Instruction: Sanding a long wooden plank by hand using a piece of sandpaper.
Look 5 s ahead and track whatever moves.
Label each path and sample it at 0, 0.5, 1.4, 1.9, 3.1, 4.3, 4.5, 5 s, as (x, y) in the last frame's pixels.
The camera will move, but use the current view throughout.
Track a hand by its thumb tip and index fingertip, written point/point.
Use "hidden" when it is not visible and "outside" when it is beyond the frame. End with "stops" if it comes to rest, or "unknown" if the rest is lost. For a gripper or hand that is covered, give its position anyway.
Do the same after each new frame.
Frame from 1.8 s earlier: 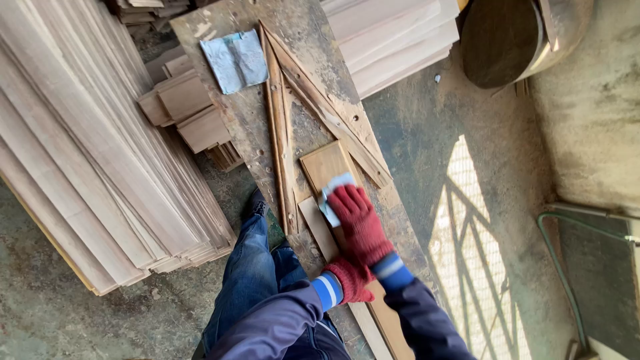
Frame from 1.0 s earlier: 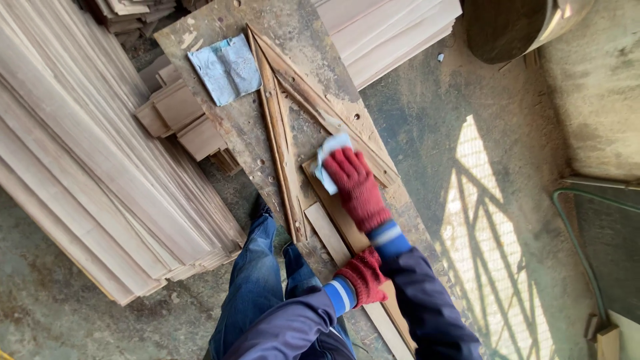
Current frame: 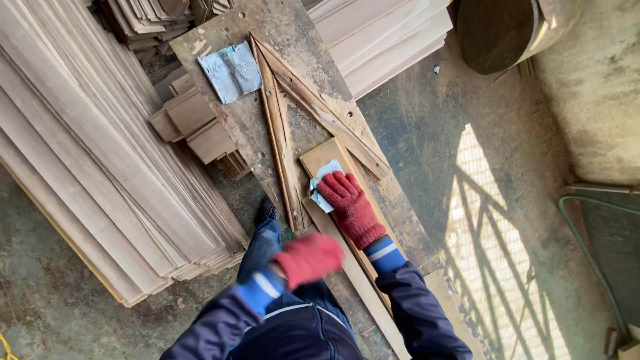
long golden wooden plank: (402, 298) (402, 298) (417, 263) (431, 283) (427, 278) (442, 327) (449, 326) (453, 312)
small folded pale blue sandpaper: (325, 184) (335, 197) (368, 183) (351, 165) (383, 213) (381, 227) (403, 266) (399, 240)
left hand: (334, 258)/(327, 268) (322, 197)/(316, 192) (315, 141)/(305, 135) (317, 151)/(305, 140) (313, 145)/(313, 124) (328, 117)/(334, 150) (351, 114)/(346, 151) (358, 107)/(353, 147)
right hand: (332, 196)/(315, 185) (343, 210)/(330, 198) (360, 193)/(369, 175) (340, 177)/(353, 155) (368, 222)/(388, 203) (358, 232)/(383, 217) (382, 257)/(404, 253) (373, 231)/(401, 228)

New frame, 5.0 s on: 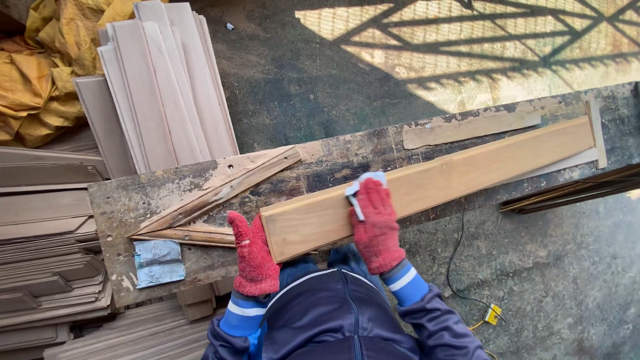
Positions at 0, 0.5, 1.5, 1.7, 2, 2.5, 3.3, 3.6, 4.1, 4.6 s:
long golden wooden plank: (435, 183) (432, 185) (430, 184) (440, 184) (439, 187) (443, 176) (432, 178) (440, 185) (432, 199) (424, 203)
small folded pale blue sandpaper: (364, 191) (373, 193) (439, 176) (322, 206) (396, 178) (313, 212) (362, 194) (301, 222) (372, 214) (376, 216)
left hand: (226, 209)/(270, 201) (223, 212)/(266, 204) (230, 226)/(278, 211) (239, 221)/(282, 209) (229, 222)/(277, 209) (228, 225)/(277, 208) (230, 207)/(268, 204) (232, 219)/(269, 205) (271, 223)/(263, 227) (265, 233)/(254, 253)
right hand: (347, 210)/(355, 184) (359, 208)/(366, 186) (430, 188)/(437, 172) (312, 224)/(313, 208) (389, 190)/(387, 181) (316, 235)/(305, 210) (356, 220)/(354, 195) (319, 234)/(292, 228) (386, 224)/(366, 218) (385, 225)/(370, 221)

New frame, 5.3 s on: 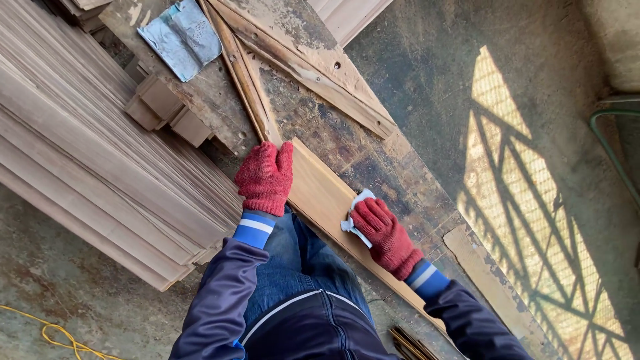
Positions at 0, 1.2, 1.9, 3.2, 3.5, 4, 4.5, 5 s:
long golden wooden plank: (408, 278) (404, 275) (399, 274) (395, 270) (409, 265) stops
small folded pale blue sandpaper: (358, 215) (340, 200) (303, 170) (308, 166) (416, 263) (364, 209) (352, 197) (399, 247)
right hand: (357, 226)/(352, 215) (335, 210)/(332, 200) (305, 177)/(296, 170) (317, 174)/(297, 165) (428, 270)/(408, 260) (362, 216)/(355, 206) (345, 205)/(341, 195) (391, 251)/(391, 241)

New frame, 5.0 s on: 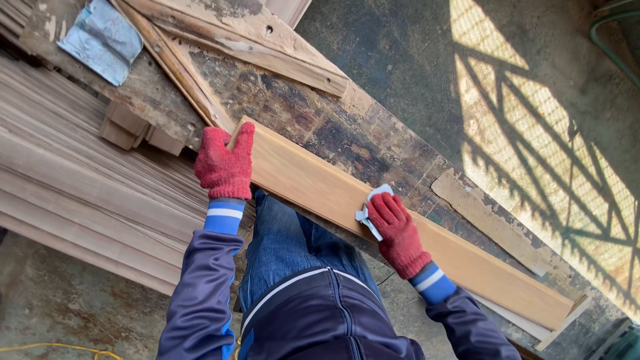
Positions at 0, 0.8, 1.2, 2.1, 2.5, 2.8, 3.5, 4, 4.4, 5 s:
long golden wooden plank: (396, 222) (417, 225) (419, 224) (418, 214) (419, 221) (424, 223) (420, 223) (404, 229) (407, 223) (406, 229)
small folded pale blue sandpaper: (375, 209) (432, 228) (285, 186) (289, 183) (429, 229) (305, 159) (336, 179) (422, 235) (449, 235) (353, 221)
left hand: (251, 125)/(229, 141) (248, 153)/(234, 148) (251, 153)/(237, 147) (247, 152)/(234, 147) (251, 156)/(236, 153) (251, 156)/(235, 152) (244, 153)/(233, 148) (242, 153)/(225, 146) (285, 149)/(233, 131) (288, 158)/(231, 132)
right hand: (368, 216)/(365, 205) (412, 231)/(426, 215) (292, 199)/(276, 182) (295, 196)/(279, 174) (412, 231)/(428, 222) (290, 175)/(309, 152) (320, 197)/(330, 174) (405, 246)/(410, 233) (434, 250)/(438, 233) (356, 243)/(347, 220)

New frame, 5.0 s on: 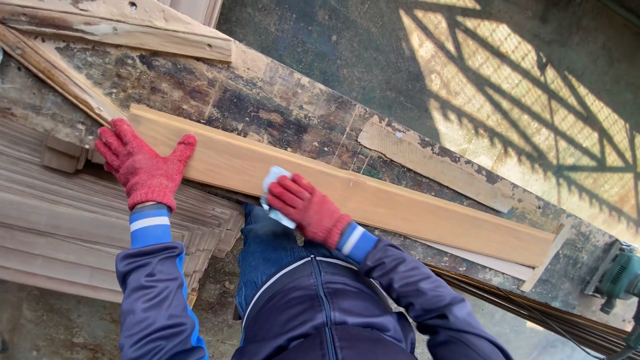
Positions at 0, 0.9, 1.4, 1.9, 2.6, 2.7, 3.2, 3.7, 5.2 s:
long golden wooden plank: (346, 196) (322, 189) (318, 203) (298, 199) (338, 196) (346, 197) (382, 204) (382, 205) (338, 227)
small folded pale blue sandpaper: (277, 195) (314, 176) (245, 191) (166, 173) (409, 228) (381, 219) (503, 236) (463, 237) (304, 232)
left hand: (192, 140)/(115, 122) (185, 144)/(106, 124) (154, 144)/(146, 136) (138, 138)/(138, 131) (240, 150)/(206, 119) (306, 169)/(283, 135) (334, 184)/(314, 150) (336, 185)/(314, 151) (292, 237)/(288, 224)
right hand: (287, 219)/(266, 195) (310, 187)/(303, 172) (251, 202)/(238, 193) (176, 183)/(149, 174) (393, 237)/(404, 221) (363, 232)/(374, 213) (489, 237)/(499, 230) (450, 246)/(460, 230) (318, 239)/(327, 211)

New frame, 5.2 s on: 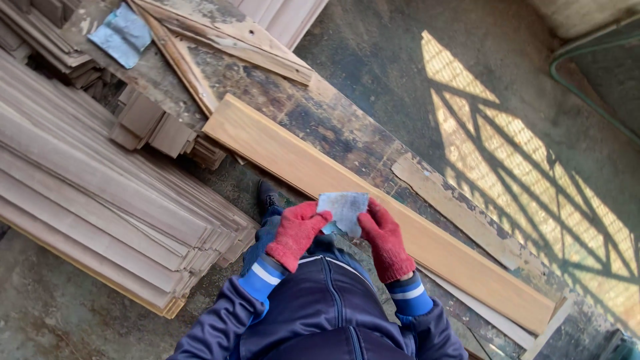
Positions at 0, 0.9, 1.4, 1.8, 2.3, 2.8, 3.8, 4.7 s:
long golden wooden plank: (375, 210) (308, 156) (289, 143) (290, 137) (294, 139) (292, 138) (300, 140) (339, 157)
small folded pale blue sandpaper: (343, 212) (242, 146) (231, 138) (218, 135) (217, 136) (216, 133) (311, 180) (280, 164)
left hand: (331, 214)/(327, 205) (222, 119)/(215, 124) (215, 114)/(211, 123) (214, 108)/(213, 116) (217, 110)/(213, 119) (215, 107)/(214, 116) (219, 106)/(213, 115) (225, 111)/(210, 124)
right hand: (358, 214)/(366, 198) (232, 144)/(246, 141) (224, 145)/(240, 144) (212, 139)/(222, 137) (213, 138)/(221, 133) (211, 136)/(224, 132) (303, 178)/(320, 176) (276, 165)/(290, 161)

